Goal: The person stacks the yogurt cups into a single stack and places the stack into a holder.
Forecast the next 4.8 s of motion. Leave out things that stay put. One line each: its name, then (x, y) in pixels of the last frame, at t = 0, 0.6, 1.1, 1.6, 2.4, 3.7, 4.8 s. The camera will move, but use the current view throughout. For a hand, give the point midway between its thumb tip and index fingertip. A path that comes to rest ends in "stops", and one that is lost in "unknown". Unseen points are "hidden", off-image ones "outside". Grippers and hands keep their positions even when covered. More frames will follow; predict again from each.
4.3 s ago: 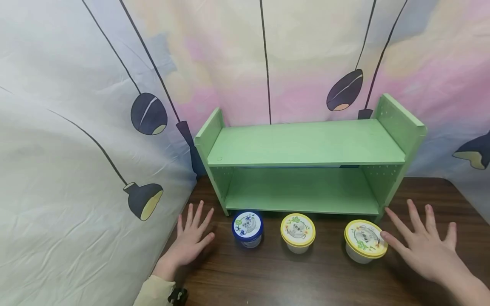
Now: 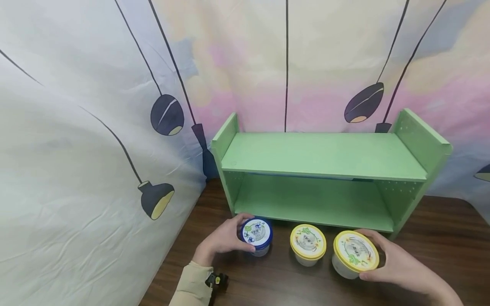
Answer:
yogurt cup with yellow lid: (354, 254) (340, 253) (317, 241) (296, 228) (284, 227) (261, 222) (257, 222)
right hand: (352, 252) (338, 248) (315, 239) (292, 228) (281, 227) (259, 219) (254, 219)

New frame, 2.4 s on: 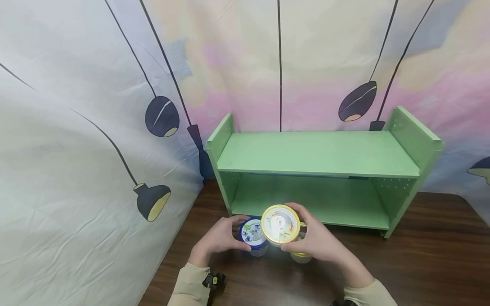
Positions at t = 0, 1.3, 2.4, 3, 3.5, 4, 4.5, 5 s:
yogurt cup with yellow lid: (280, 226) (258, 221) (254, 222) stops
right hand: (277, 226) (255, 219) (251, 219) (250, 218) (252, 219) (276, 221) (297, 229) (299, 237)

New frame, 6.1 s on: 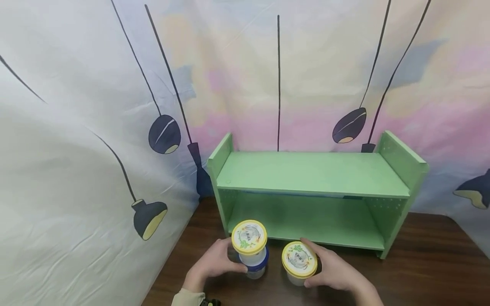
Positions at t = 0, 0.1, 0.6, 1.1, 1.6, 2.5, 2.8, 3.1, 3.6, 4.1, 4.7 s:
yogurt cup with yellow lid: (299, 263) (300, 263) (299, 262) (299, 261) (299, 261) (300, 256) (300, 252) (300, 251) (296, 238) (292, 222) (275, 216)
right hand: (297, 261) (296, 260) (295, 260) (294, 259) (294, 259) (295, 253) (296, 251) (295, 248) (291, 236) (286, 221) (269, 214)

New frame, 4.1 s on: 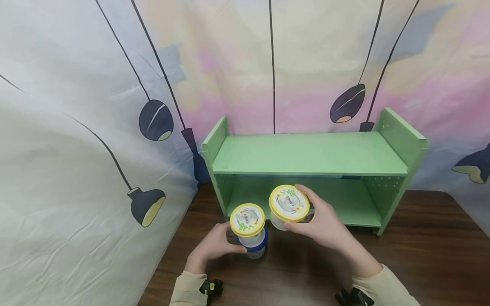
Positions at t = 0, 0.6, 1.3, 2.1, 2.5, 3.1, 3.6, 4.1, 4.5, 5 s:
yogurt cup with yellow lid: (289, 207) (272, 201) (255, 204) (248, 206) stops
left hand: (242, 239) (241, 237) (242, 237) (242, 238) (242, 237) (242, 237) (242, 237) (239, 235) (214, 203) (205, 167)
right hand: (283, 206) (265, 199) (248, 201) (240, 203) (239, 203) (240, 202) (244, 203) (266, 208) (271, 220) (266, 235)

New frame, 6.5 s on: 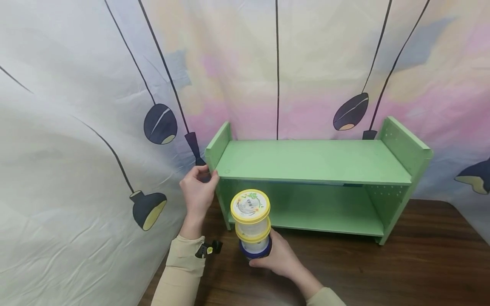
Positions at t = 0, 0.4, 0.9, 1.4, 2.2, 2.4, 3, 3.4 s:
yogurt cup with blue lid: (256, 251) (256, 250) (260, 251) (268, 249) (291, 224) (299, 211) (315, 186) (317, 183)
yogurt cup with yellow lid: (253, 239) (253, 240) (259, 239) (266, 234) (293, 201) (302, 184) (320, 155) (321, 149)
yogurt cup with yellow lid: (251, 212) (251, 214) (258, 212) (263, 204) (295, 160) (306, 141) (326, 107) (328, 102)
right hand: (247, 246) (247, 245) (250, 245) (260, 242) (284, 215) (292, 202) (308, 174) (309, 168)

